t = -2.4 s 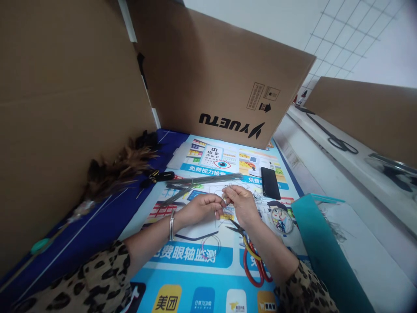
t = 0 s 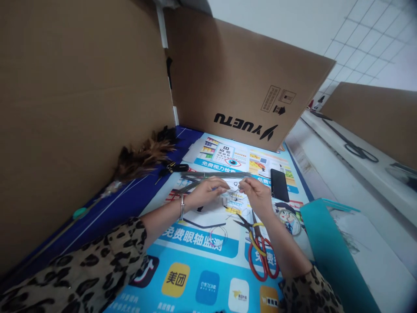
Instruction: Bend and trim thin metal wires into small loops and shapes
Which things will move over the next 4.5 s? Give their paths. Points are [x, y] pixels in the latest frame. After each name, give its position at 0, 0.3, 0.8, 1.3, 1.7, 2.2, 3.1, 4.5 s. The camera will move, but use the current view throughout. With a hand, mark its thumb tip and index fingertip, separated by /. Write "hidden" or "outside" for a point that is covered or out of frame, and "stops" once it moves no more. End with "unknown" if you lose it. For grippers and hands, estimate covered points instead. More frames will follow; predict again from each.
thin metal wire piece: [236, 187] [226, 193] [218, 199] [218, 200] [223, 199] [224, 202] [225, 193] [228, 195]
left hand: [226, 191]/[231, 190] [226, 201]/[227, 201] [219, 208]/[218, 208] [219, 211]/[219, 210] [222, 209]/[225, 208] [227, 212]/[226, 213] [226, 189]/[224, 193] [226, 193]/[225, 195]
right hand: [244, 184]/[240, 188] [228, 193]/[224, 195] [219, 204]/[215, 205] [219, 204]/[216, 205] [225, 198]/[225, 198] [226, 200]/[227, 202] [229, 198]/[228, 199] [264, 260]/[264, 243]

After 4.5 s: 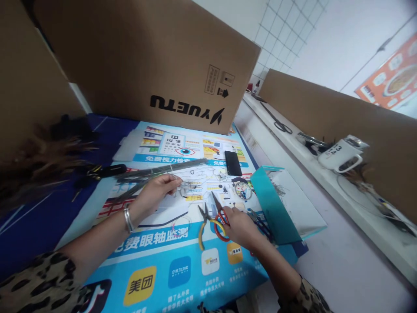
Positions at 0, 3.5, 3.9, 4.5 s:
thin metal wire piece: [184, 183] [302, 185] [303, 187] [235, 177]
red-handled scissors: [222, 216] [289, 217] [289, 223] [258, 214]
left hand: [182, 181]/[181, 184] [301, 199]/[294, 199] [301, 198]/[296, 199] [236, 173]/[234, 176]
right hand: [227, 225]/[226, 212] [291, 199]/[284, 201] [288, 201]/[286, 207] unknown

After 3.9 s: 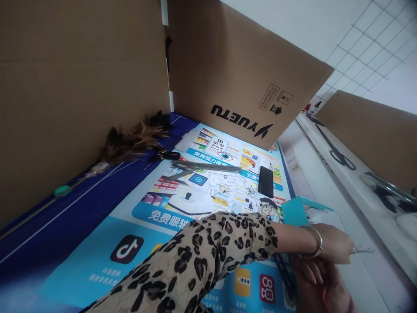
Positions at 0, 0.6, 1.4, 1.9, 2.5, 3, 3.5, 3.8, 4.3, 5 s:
thin metal wire piece: [358, 250] [266, 199] [237, 208] [239, 210] [237, 211] [238, 212] [235, 205] stops
red-handled scissors: [326, 291] [284, 256] [249, 227] [249, 232] [247, 239] stops
left hand: [352, 264]/[342, 261] [269, 196]/[265, 198] [237, 207]/[236, 211] [238, 213]/[234, 216] [234, 221]/[233, 224] [233, 219]/[234, 221] [233, 210]/[232, 213] [232, 210]/[232, 214] [233, 214]/[235, 216] [232, 213]/[233, 213]

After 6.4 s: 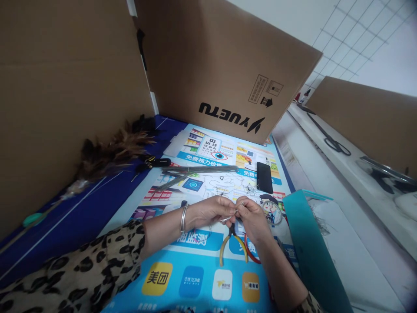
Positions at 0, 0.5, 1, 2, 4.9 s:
thin metal wire piece: [233, 214] [235, 202] [236, 198] [240, 208] hidden
red-handled scissors: [249, 246] [248, 229] [250, 226] [254, 236] hidden
left hand: [236, 211]/[236, 216] [234, 203]/[234, 206] [233, 201]/[234, 202] [238, 212]/[242, 212] unknown
right hand: [239, 206]/[240, 210] [253, 235]/[252, 223] [255, 233]/[253, 219] [248, 239]/[249, 231] unknown

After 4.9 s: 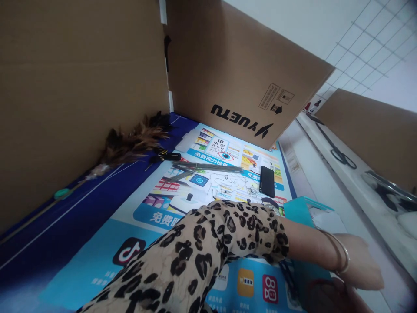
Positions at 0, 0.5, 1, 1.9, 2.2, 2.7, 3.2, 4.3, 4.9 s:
thin metal wire piece: hidden hidden [276, 199] [222, 187] [222, 193] [222, 198] [224, 199] [221, 202] [223, 194]
red-handled scissors: hidden hidden [292, 273] [247, 241] [256, 238] stops

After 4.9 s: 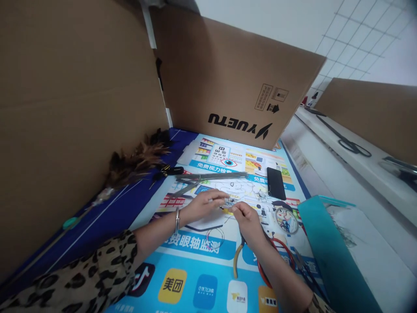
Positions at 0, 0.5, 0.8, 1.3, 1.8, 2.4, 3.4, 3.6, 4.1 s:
thin metal wire piece: [229, 203] [229, 202] [228, 203] [229, 203] [227, 207] [227, 206] [206, 210] stops
left hand: [223, 200]/[230, 197] [223, 199]/[227, 201] [222, 200]/[225, 203] [224, 204]/[229, 202] [223, 211]/[223, 212] [221, 207]/[221, 210] [197, 210]/[200, 212] stops
right hand: [236, 208]/[235, 214] [236, 205]/[234, 209] [235, 207]/[233, 211] [234, 208]/[233, 213] [230, 211]/[227, 206] [232, 209]/[228, 210] [210, 213]/[208, 212] [210, 214]/[209, 216] [213, 214]/[209, 211]

